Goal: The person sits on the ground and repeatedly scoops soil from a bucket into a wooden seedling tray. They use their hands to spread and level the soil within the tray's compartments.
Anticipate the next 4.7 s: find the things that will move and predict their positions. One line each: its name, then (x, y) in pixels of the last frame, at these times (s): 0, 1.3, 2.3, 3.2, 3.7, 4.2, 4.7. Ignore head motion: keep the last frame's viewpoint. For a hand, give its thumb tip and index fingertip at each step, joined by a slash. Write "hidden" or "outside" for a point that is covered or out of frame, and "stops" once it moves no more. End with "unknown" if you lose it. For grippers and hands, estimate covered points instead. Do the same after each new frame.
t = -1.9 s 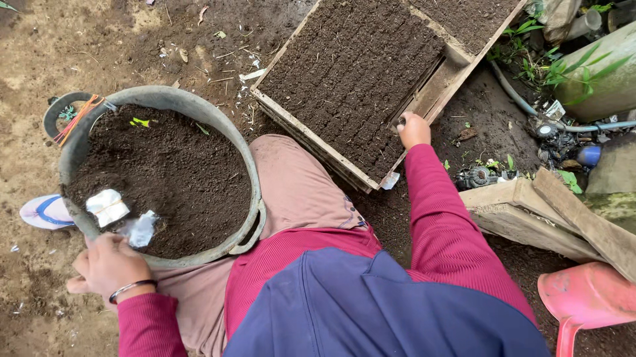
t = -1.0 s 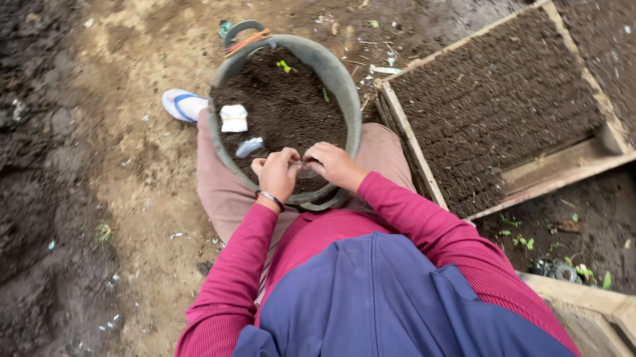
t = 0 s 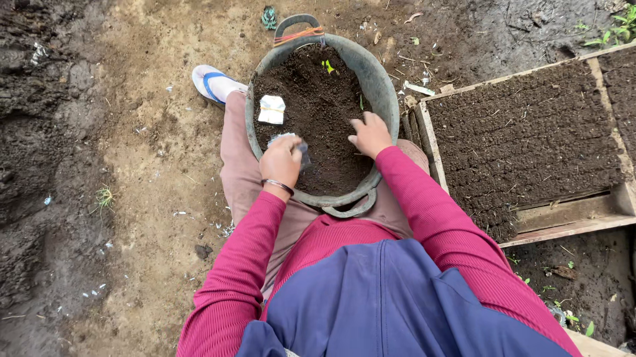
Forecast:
small clear plastic seedling bag: (301, 156) (324, 166) (515, 173) hidden hidden hidden hidden
small clear plastic seedling bag: hidden hidden (331, 166) (346, 156) (330, 168) (305, 165) (327, 164)
left hand: (295, 149)/(301, 142) (329, 175)/(324, 167) (327, 165)/(325, 160) (346, 161)/(346, 146) (330, 166)/(324, 164) (299, 160)/(304, 161) (321, 166)/(325, 162)
right hand: (349, 139)/(353, 120) (319, 149)/(314, 149) (508, 182)/(513, 171) (362, 163)/(365, 138) (341, 162)/(340, 164) (333, 150)/(315, 146) (335, 148)/(331, 149)

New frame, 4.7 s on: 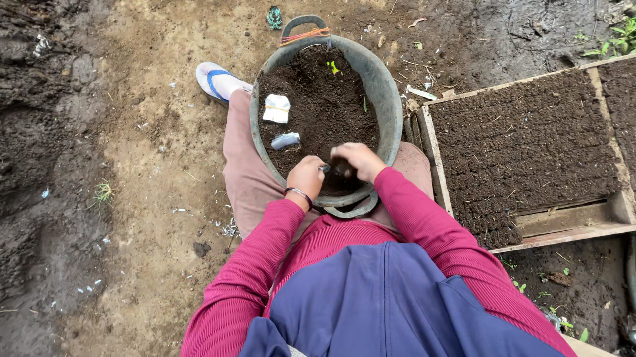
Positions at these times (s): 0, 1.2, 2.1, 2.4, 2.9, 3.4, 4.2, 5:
small clear plastic seedling bag: (326, 169) (330, 166) (520, 209) hidden hidden hidden hidden hidden
small clear plastic seedling bag: hidden hidden (303, 143) (336, 161) (329, 178) (316, 159) (326, 157) (331, 166)
left hand: (320, 171)/(324, 167) (287, 152)/(285, 149) (291, 145)/(286, 145) (329, 157)/(329, 154) (327, 167)/(321, 165) (310, 157)/(310, 159) (332, 174)/(333, 166) (330, 170)/(333, 158)
right hand: (334, 153)/(330, 154) (332, 172)/(327, 161) (524, 212)/(521, 208) (497, 168)/(495, 159) (332, 171)/(329, 164) (326, 166)/(320, 166) (332, 134)/(333, 138) (342, 174)/(333, 146)

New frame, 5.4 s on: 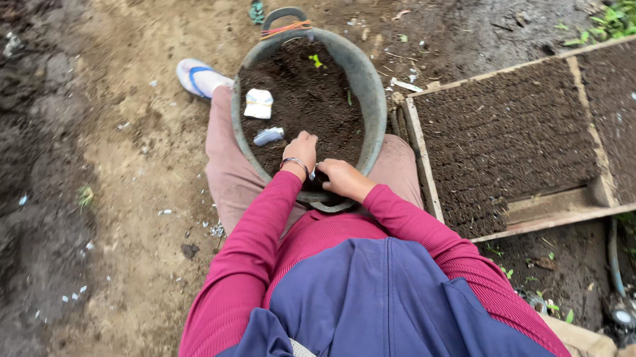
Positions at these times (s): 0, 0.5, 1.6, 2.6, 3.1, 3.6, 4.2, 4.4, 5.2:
small clear plastic seedling bag: (318, 175) (537, 186) hidden hidden hidden hidden hidden hidden hidden
small clear plastic seedling bag: hidden (327, 169) (332, 163) (296, 147) (314, 153) (308, 156) (306, 158) (312, 160) (307, 152)
left hand: (309, 152)/(315, 142) (322, 158)/(322, 157) (327, 157)/(327, 146) (293, 148)/(296, 142) (314, 167)/(316, 158) (315, 166)/(310, 160) (303, 161)/(309, 152) (308, 162)/(315, 154) (300, 162)/(307, 153)
right hand: (325, 185)/(322, 174) (530, 191)/(535, 181) (333, 155)/(336, 150) (300, 173)/(303, 160) (307, 128)/(310, 127) (299, 130)/(296, 140) (324, 177)/(324, 163) (321, 146)/(322, 144) (315, 154)/(309, 148)

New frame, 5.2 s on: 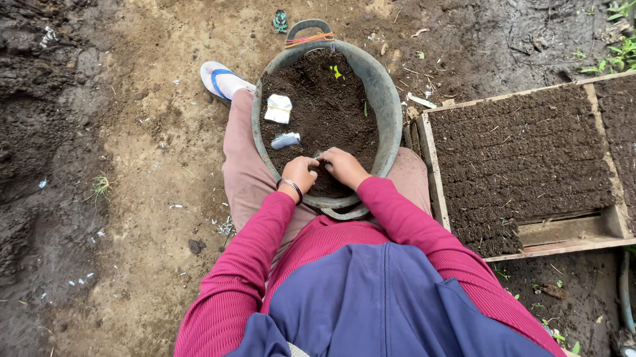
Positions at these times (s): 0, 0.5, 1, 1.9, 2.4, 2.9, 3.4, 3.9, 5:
small clear plastic seedling bag: (319, 164) (318, 168) (318, 169) (346, 158) (562, 227) hidden hidden hidden hidden
small clear plastic seedling bag: hidden hidden hidden hidden hidden (304, 149) (332, 178) (316, 165) (329, 164)
left hand: (311, 173)/(319, 164) (322, 175)/(321, 157) (327, 178)/(325, 168) (299, 163)/(307, 154) (281, 149)/(285, 140) (298, 146)/(294, 147) (329, 169)/(328, 165) (309, 175)/(306, 172) (324, 168)/(327, 162)
right hand: (326, 166)/(322, 160) (322, 165)/(319, 158) (338, 170)/(337, 165) (344, 163)/(339, 151) (563, 232)/(571, 225) (524, 216)/(522, 217) (339, 167)/(338, 163) (326, 166)/(325, 164) (333, 154)/(333, 153)

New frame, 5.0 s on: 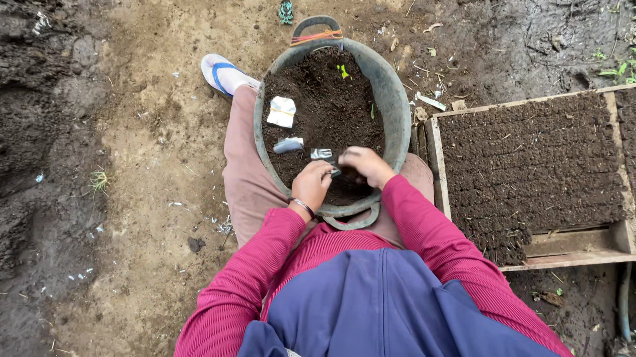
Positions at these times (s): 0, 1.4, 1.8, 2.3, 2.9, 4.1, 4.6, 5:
small clear plastic seedling bag: (334, 172) (343, 187) (546, 208) (538, 248) hidden hidden hidden hidden
small clear plastic seedling bag: (321, 154) hidden (333, 183) (336, 178) (346, 176) (322, 155) (331, 171) (331, 166)
left hand: (329, 175)/(332, 169) (335, 169)/(335, 161) (334, 172)/(331, 172) (342, 169)/(336, 165) (344, 164)/(343, 157) (318, 158)/(322, 151) (329, 176)/(330, 170) (334, 179)/(328, 171)
right hand: (339, 161)/(339, 160) (343, 196)/(338, 181) (540, 212)/(544, 203) (539, 255)/(538, 251) (351, 168)/(355, 164) (337, 177)/(354, 166) (334, 148)/(334, 149) (342, 130)/(331, 150)

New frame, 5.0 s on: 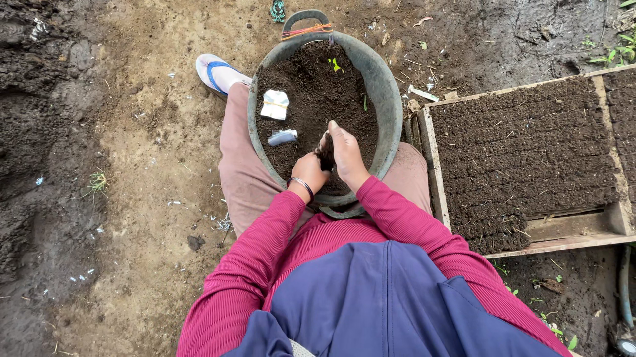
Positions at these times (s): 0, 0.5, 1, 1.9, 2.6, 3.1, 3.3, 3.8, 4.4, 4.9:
small clear plastic seedling bag: (324, 159) (321, 162) (310, 167) (311, 163) (566, 205) hidden hidden hidden hidden hidden
small clear plastic seedling bag: hidden hidden hidden hidden hidden (307, 140) (319, 150) (326, 166) (320, 175) (323, 177)
left hand: (327, 172)/(320, 164) (319, 167)/(321, 153) (317, 175)/(318, 163) (326, 171)/(319, 152) (280, 141)/(278, 138) (295, 143)/(293, 142) (313, 151)/(316, 148) (317, 160)/(316, 152) (323, 169)/(321, 167) (317, 190)/(316, 183)
right hand: (332, 121)/(322, 141) (322, 180)/(319, 147) (311, 160)/(321, 157) (313, 168)/(309, 132) (561, 208)/(567, 202) (551, 225)/(544, 212) (544, 198)/(544, 189) (333, 156)/(329, 157) (328, 175)/(331, 171) (331, 176)/(333, 180)

